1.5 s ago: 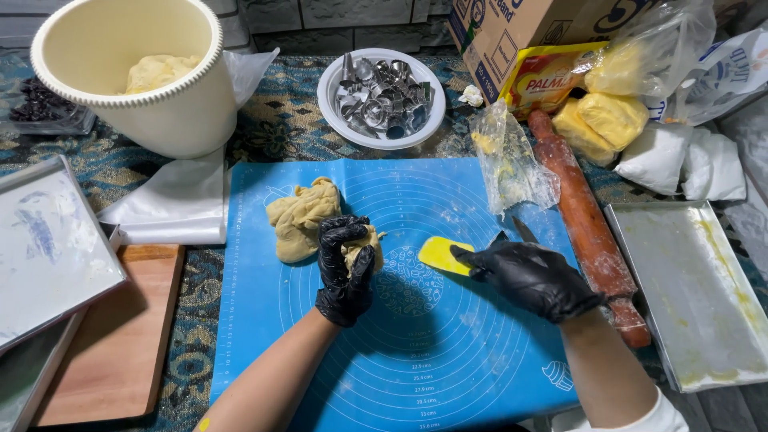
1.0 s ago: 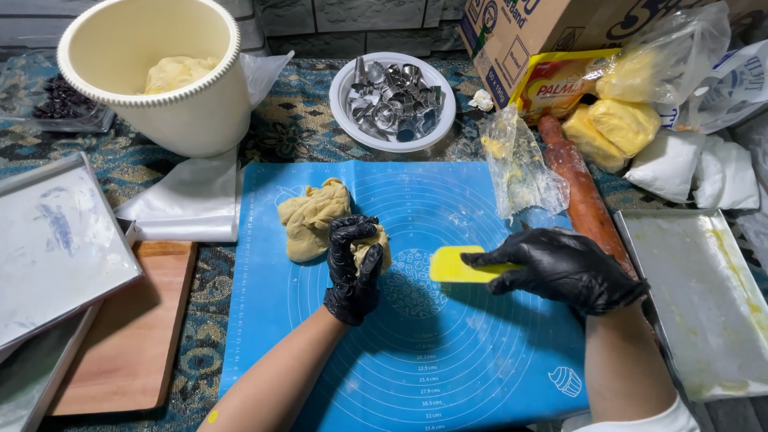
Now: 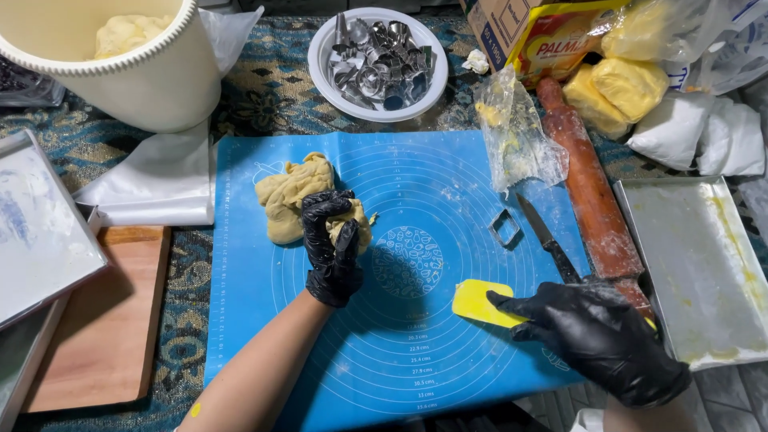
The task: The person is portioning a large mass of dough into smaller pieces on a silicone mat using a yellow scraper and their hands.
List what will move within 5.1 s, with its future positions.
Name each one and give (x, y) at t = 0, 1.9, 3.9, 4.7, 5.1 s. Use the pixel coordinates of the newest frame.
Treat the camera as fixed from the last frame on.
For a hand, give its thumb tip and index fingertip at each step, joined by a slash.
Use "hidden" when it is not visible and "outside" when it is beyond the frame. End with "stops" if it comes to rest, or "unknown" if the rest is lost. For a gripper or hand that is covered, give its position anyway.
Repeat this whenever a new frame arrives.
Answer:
yellow plastic scraper spatula: (504, 307) (448, 322) (454, 312) (479, 256) (470, 229)
small piece of dough: (350, 226) (348, 228) (342, 223) (337, 220) (337, 217)
left hand: (348, 224)/(347, 205) (343, 228)/(344, 206) (335, 222)/(338, 201) (324, 218)/(329, 198) (328, 209)/(331, 190)
right hand: (517, 314)/(508, 308) (447, 335)/(464, 325) (480, 324)/(449, 299) (504, 281)/(489, 244) (473, 246)/(460, 221)

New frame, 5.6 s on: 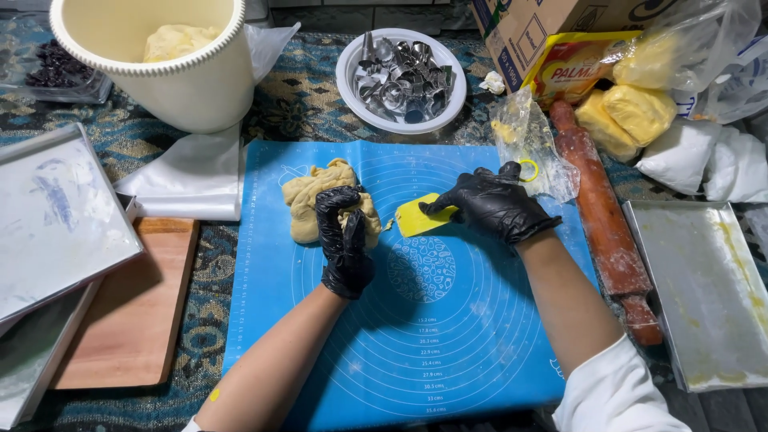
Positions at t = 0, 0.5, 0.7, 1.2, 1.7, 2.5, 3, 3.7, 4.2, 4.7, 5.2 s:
yellow plastic scraper spatula: (439, 210) (426, 219) (456, 215) (407, 231) (429, 252) (450, 245) (485, 229) (480, 228) (473, 217) (491, 220) (491, 220)
small piece of dough: (361, 220) (360, 222) (359, 225) (339, 220) (318, 206) (395, 246) (395, 234) (411, 237) (399, 239) (451, 246) (467, 258)
left hand: (351, 199)/(349, 181) (355, 202)/(348, 182) (356, 208)/(343, 187) (325, 211)/(322, 196) (296, 184)/(313, 184) (402, 229)/(430, 218) (407, 221)/(405, 211) (398, 210)/(417, 208) (410, 233)/(408, 214) (429, 247)/(450, 236) (472, 269)/(471, 222)
right hand: (450, 216)/(434, 210) (443, 213)/(433, 215) (472, 211)/(461, 211) (411, 222)/(420, 228) (435, 246)/(423, 239) (446, 242)/(457, 230) (485, 234)/(484, 224) (482, 244)/(481, 227) (474, 235)/(472, 199) (456, 254)/(466, 212) (439, 278)/(457, 224)

